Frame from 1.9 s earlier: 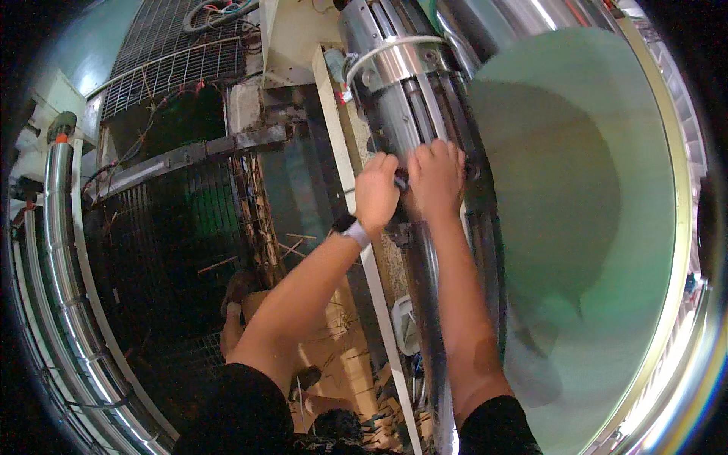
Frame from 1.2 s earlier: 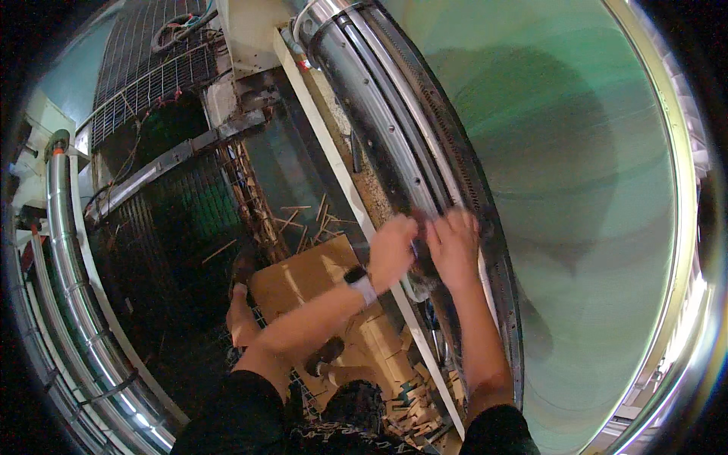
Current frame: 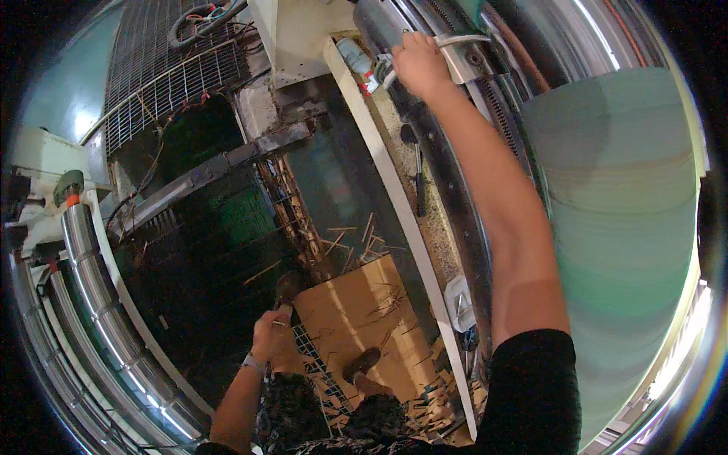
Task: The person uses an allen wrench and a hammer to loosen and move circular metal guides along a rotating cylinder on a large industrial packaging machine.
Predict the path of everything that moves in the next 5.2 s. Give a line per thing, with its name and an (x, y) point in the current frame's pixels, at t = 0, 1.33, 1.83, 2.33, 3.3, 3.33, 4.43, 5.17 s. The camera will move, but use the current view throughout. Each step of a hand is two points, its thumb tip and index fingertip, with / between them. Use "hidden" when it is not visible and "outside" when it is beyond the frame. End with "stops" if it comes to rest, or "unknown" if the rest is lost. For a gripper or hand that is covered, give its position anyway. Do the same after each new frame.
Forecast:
silver allen wrench: (279, 323) (411, 434) outside (432, 423) (478, 342) (480, 341) (477, 390) (506, 388)
plain circular metal guide: hidden (517, 387) (517, 387) (517, 387) (520, 387) (521, 387) (516, 392) (521, 407)
circular metal guide with white ring: (446, 60) (522, 308) stops
left hand: (284, 324)/(283, 315) (405, 445)/(435, 436) (416, 443)/(428, 430) (502, 357)/(526, 342) (506, 355)/(528, 340) (506, 356)/(528, 341) (517, 368)/(539, 341) (515, 383)/(522, 390)
right hand: (397, 62)/(401, 57) (406, 426)/(398, 421) outside (437, 417)/(431, 416) (476, 354)/(475, 342) (476, 354)/(475, 343) (472, 393)/(465, 391) (498, 386)/(501, 392)

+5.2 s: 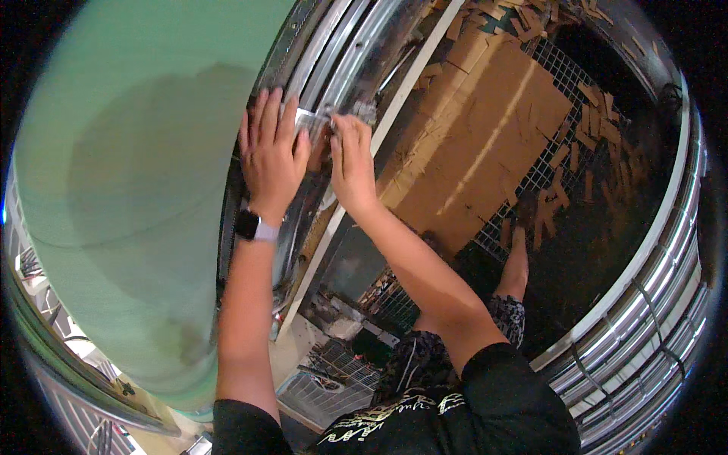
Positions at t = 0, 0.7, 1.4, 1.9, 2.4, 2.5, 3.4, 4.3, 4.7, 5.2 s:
silver allen wrench: (325, 118) (319, 123) (314, 125) (530, 181) (610, 97) (604, 50) hidden hidden hidden hidden
plain circular metal guide: (293, 139) (298, 130) (303, 122) (297, 136) (311, 151) (315, 127) (313, 119) stops
left hand: (301, 130)/(294, 98) (300, 129)/(290, 108) (300, 130)/(290, 111) (290, 147)/(281, 123) (303, 165)/(288, 148) (314, 154)/(290, 135) (578, 89)/(546, 73) (573, 53)/(555, 46) (576, 100)/(564, 99) (557, 131)/(548, 140)
right hand: (334, 141)/(338, 119) (325, 142)/(335, 124) (321, 142)/(330, 127) (525, 191)/(525, 191) (611, 105)/(612, 115) (604, 52)/(604, 58) unknown

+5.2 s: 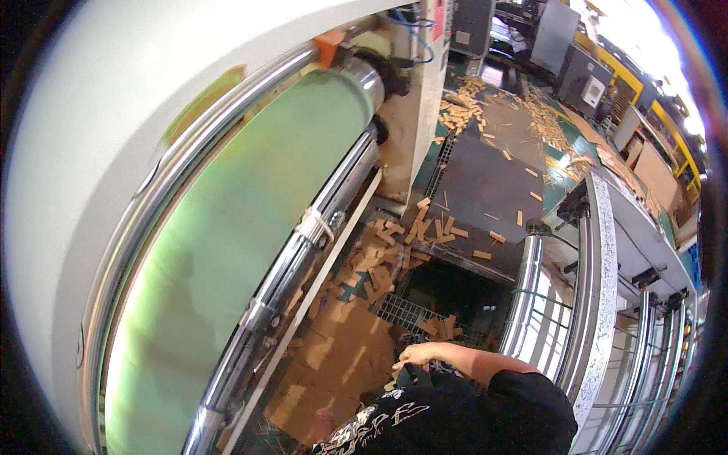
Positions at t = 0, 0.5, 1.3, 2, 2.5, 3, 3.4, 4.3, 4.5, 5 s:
dark metal hammer tool: hidden hidden hidden hidden hidden hidden (328, 225) (324, 223) (332, 221) (367, 237)
left hand: (332, 410)/(330, 413) (354, 345)/(350, 344) (357, 370)/(353, 371) (437, 320)/(438, 318) (412, 328)/(412, 326) (366, 327)/(353, 321) (325, 242)/(316, 239) (319, 244)/(309, 239) (326, 238)/(316, 234) (367, 251)/(362, 257)
right hand: (395, 368)/(404, 371) (434, 323)/(429, 325) (440, 312)/(444, 318) (458, 316)/(448, 317) (442, 301)/(433, 302) (398, 294)/(399, 296) (404, 333)/(404, 337) (433, 320)/(434, 324) (429, 310)/(429, 313) (365, 185)/(368, 169)

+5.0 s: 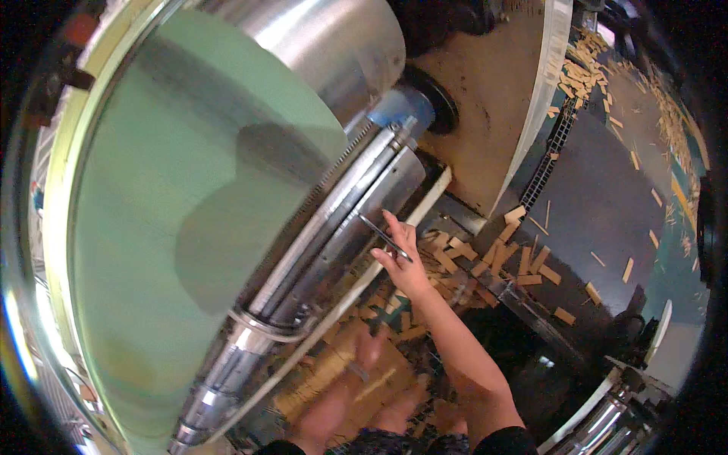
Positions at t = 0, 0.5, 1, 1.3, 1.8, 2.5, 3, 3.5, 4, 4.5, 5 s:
silver allen wrench: (386, 237) (418, 113) (396, 103) (388, 115) (405, 112) (351, 139) (345, 116) (343, 112) (391, 133) (383, 103) (364, 176)
dark metal hammer tool: (381, 317) (395, 363) (442, 359) (436, 383) (398, 392) (415, 405) (395, 401) (418, 401) (404, 402) (430, 395) (411, 412)
left hand: (382, 329)/(377, 330) (384, 391)/(377, 391) (443, 381)/(433, 384) (428, 406)/(420, 401) (401, 419)/(390, 418) (417, 428)/(404, 424) (402, 427)/(392, 424) (423, 427)/(410, 426) (415, 426)/(403, 426) (434, 421)/(421, 420) (423, 434)/(411, 442)
right hand: (371, 257)/(382, 220) (403, 178)/(399, 192) (388, 170)/(375, 180) (379, 168)/(368, 174) (422, 153)/(427, 158) (391, 162)/(389, 156) (380, 144)/(373, 149) (381, 142)/(377, 152) (421, 158)/(422, 152) (411, 127)/(411, 130) (408, 134)/(399, 142)

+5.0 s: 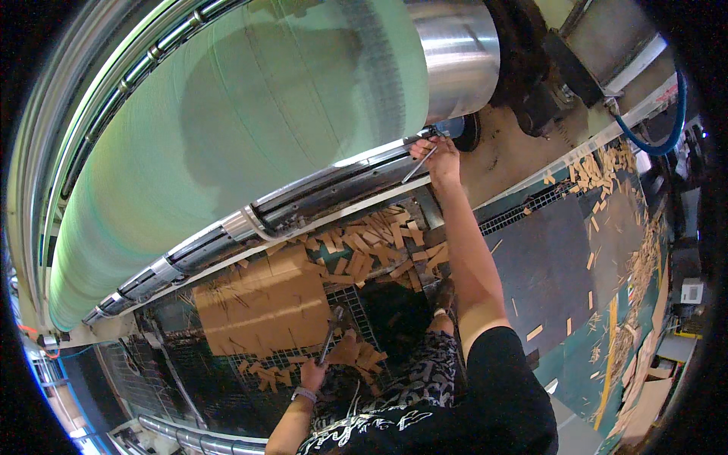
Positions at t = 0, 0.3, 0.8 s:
dark metal hammer tool: (330, 337) (333, 339) (354, 340)
left hand: (329, 361)/(317, 364) (333, 360)/(326, 360) (348, 360)/(344, 349)

